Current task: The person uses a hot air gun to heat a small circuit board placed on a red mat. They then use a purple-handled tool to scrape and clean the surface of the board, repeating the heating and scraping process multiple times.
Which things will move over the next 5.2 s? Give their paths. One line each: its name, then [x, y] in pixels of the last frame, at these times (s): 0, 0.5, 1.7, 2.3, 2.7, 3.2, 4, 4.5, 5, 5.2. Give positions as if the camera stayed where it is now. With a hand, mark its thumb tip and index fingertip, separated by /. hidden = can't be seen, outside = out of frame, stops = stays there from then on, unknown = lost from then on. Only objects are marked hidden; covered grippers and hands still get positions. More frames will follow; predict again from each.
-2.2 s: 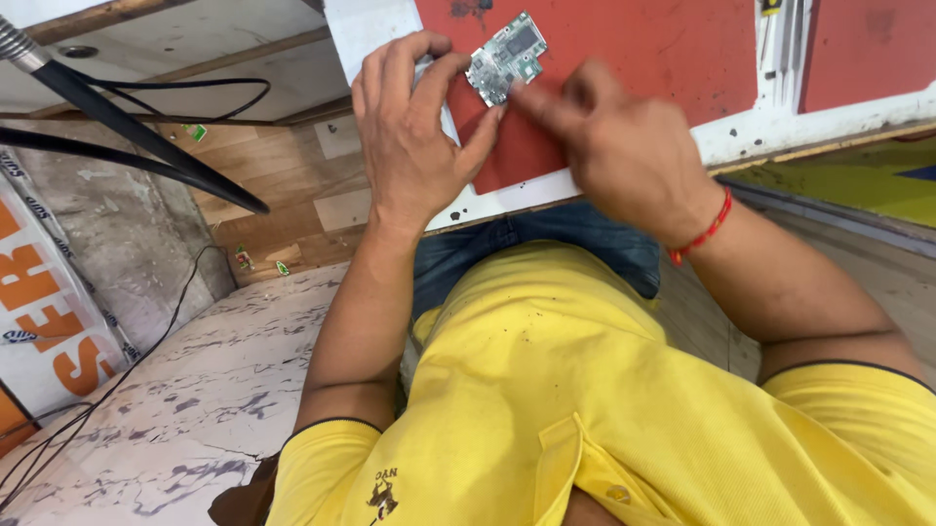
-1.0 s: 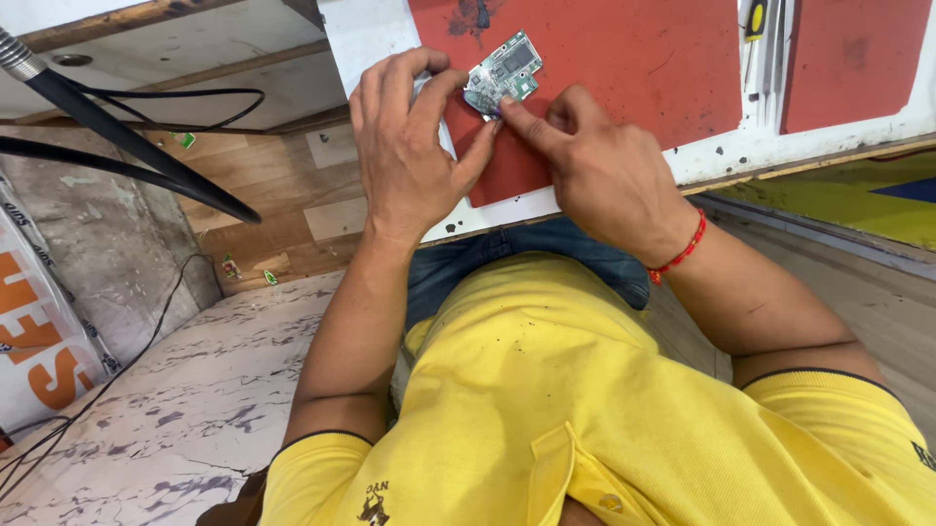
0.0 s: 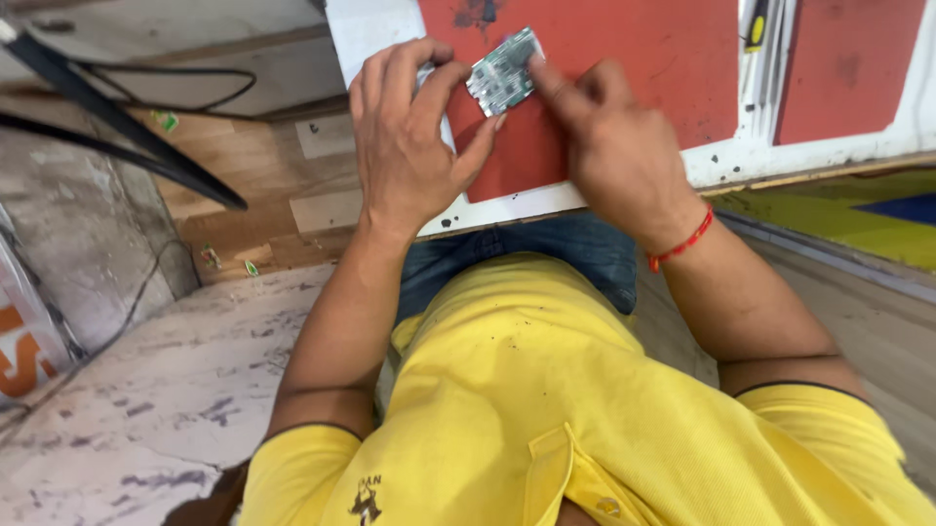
purple toothbrush: [524, 57] [521, 36] [519, 65] [520, 45] [529, 67] [502, 90] [534, 44] [519, 46] [528, 28] [508, 69]
right hand: [577, 131]/[529, 71] [567, 123]/[519, 62] [573, 137]/[524, 82] [580, 121]/[535, 51] [586, 124]/[539, 58] [577, 123]/[532, 71] [581, 117]/[536, 64] [567, 113]/[529, 63] [572, 104]/[528, 49] [574, 115]/[526, 68]

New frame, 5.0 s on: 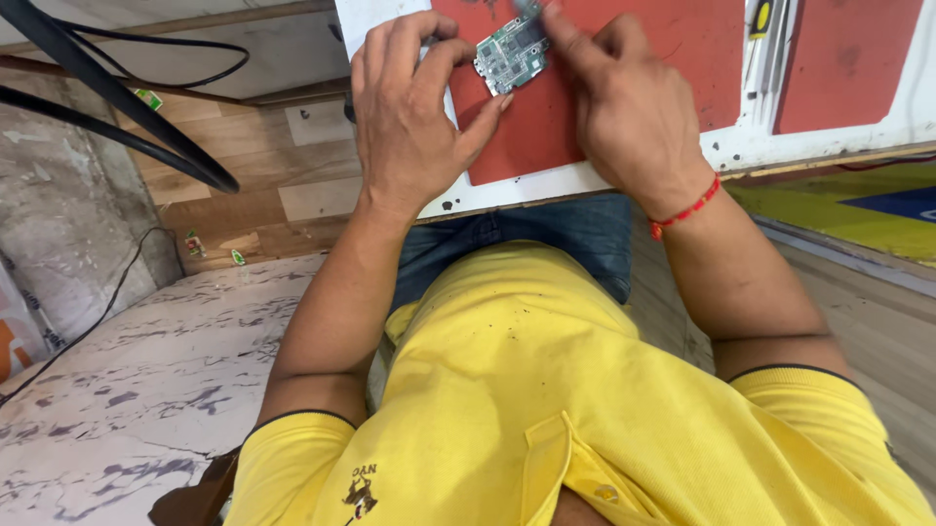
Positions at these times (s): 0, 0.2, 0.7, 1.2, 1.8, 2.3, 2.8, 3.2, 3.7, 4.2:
purple toothbrush: [532, 10] [510, 52] [513, 55] [522, 42] [534, 23] [545, 5] [539, 15] [519, 12] [543, 25] [533, 25]
right hand: [573, 90]/[532, 32] [575, 101]/[528, 52] [572, 107]/[528, 57] [577, 105]/[535, 52] [583, 117]/[533, 54] [583, 102]/[540, 38] [586, 107]/[540, 42] [584, 96]/[543, 27] [590, 104]/[548, 41] [578, 107]/[535, 47]

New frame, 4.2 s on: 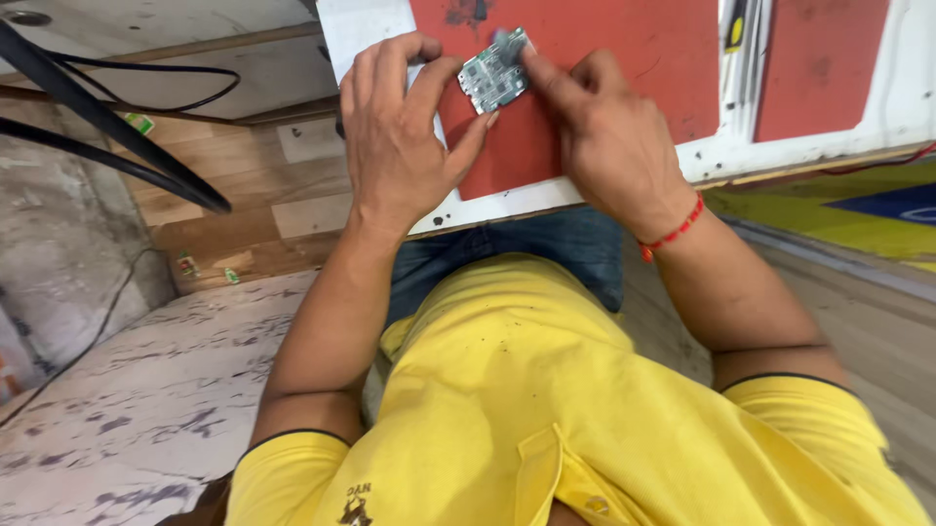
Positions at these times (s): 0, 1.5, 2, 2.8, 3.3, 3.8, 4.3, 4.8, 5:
purple toothbrush: [513, 47] [514, 52] [520, 48] [519, 19] [543, 11] [496, 82] [632, 50] [617, 45] [600, 54]
left hand: [484, 122]/[454, 69] [483, 117]/[451, 70] [482, 119]/[451, 70] [490, 113]/[456, 60] [493, 112]/[460, 61] [491, 113]/[460, 60] [197, 86]/[274, 3] [212, 84]/[264, 6] [389, 80]/outside
right hand: [560, 123]/[516, 68] [561, 116]/[515, 72] [562, 114]/[517, 67] [570, 105]/[520, 48] [572, 89]/[535, 30] [570, 110]/[522, 63] [669, 27]/[646, 21] [633, 40]/[608, 27] [607, 54]/[586, 41]

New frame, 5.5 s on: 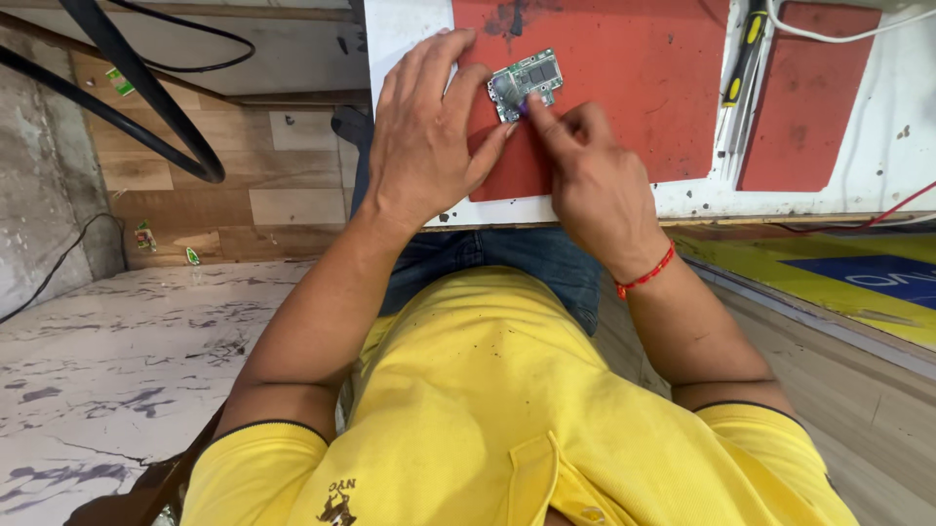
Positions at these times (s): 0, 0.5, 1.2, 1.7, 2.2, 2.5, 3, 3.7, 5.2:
purple toothbrush: [522, 105] [524, 112] [515, 104] [500, 94] [489, 100] [489, 96] [503, 99] [493, 101] hidden
right hand: [578, 145]/[543, 91] [585, 146]/[543, 92] [567, 148]/[536, 80] [553, 149]/[521, 79] [550, 161]/[514, 92] [548, 155]/[509, 89] [553, 156]/[518, 89] [555, 150]/[520, 93] [624, 174]/[611, 175]

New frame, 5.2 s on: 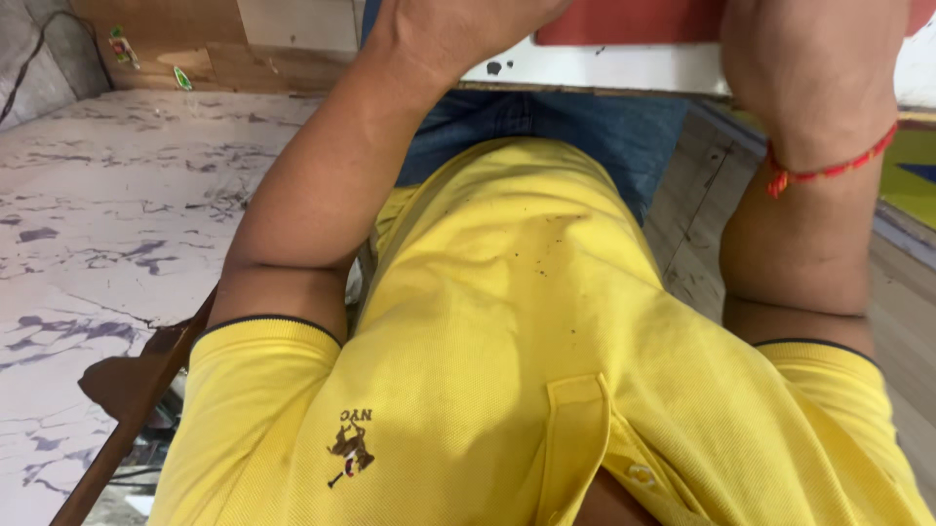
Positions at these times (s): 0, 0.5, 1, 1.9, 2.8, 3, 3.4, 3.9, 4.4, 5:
right hand: [768, 10]/[748, 11] outside outside outside outside outside outside outside outside outside

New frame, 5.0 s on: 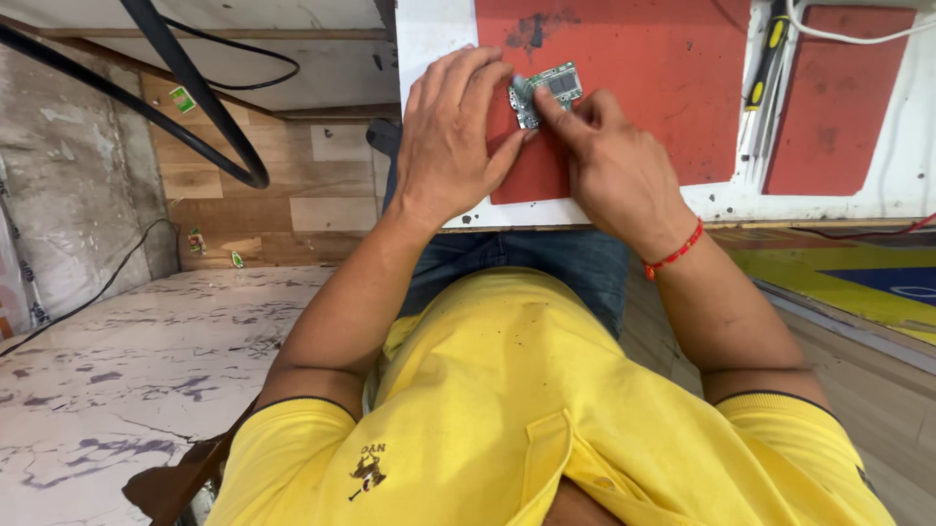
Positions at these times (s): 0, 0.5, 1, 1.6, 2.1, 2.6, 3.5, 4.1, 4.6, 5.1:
purple toothbrush: [528, 92] [527, 117] [547, 115] [554, 103] [539, 115] [543, 102] [540, 100] [542, 109] [538, 99] [552, 83]
left hand: [523, 135]/[503, 70] [524, 137]/[507, 84] [526, 138]/[507, 87] [519, 140]/[504, 88] [526, 139]/[509, 85] [529, 138]/[511, 79] [525, 135]/[510, 78] [523, 138]/[507, 83] [519, 141]/[503, 87] [522, 144]/[504, 90]
right hand: [593, 137]/[554, 82] [597, 156]/[553, 107] [594, 159]/[566, 108] [582, 144]/[565, 98] [602, 158]/[558, 101] [588, 145]/[561, 94] [595, 146]/[561, 90] [575, 152]/[552, 104] [582, 150]/[550, 99] [595, 148]/[556, 95]

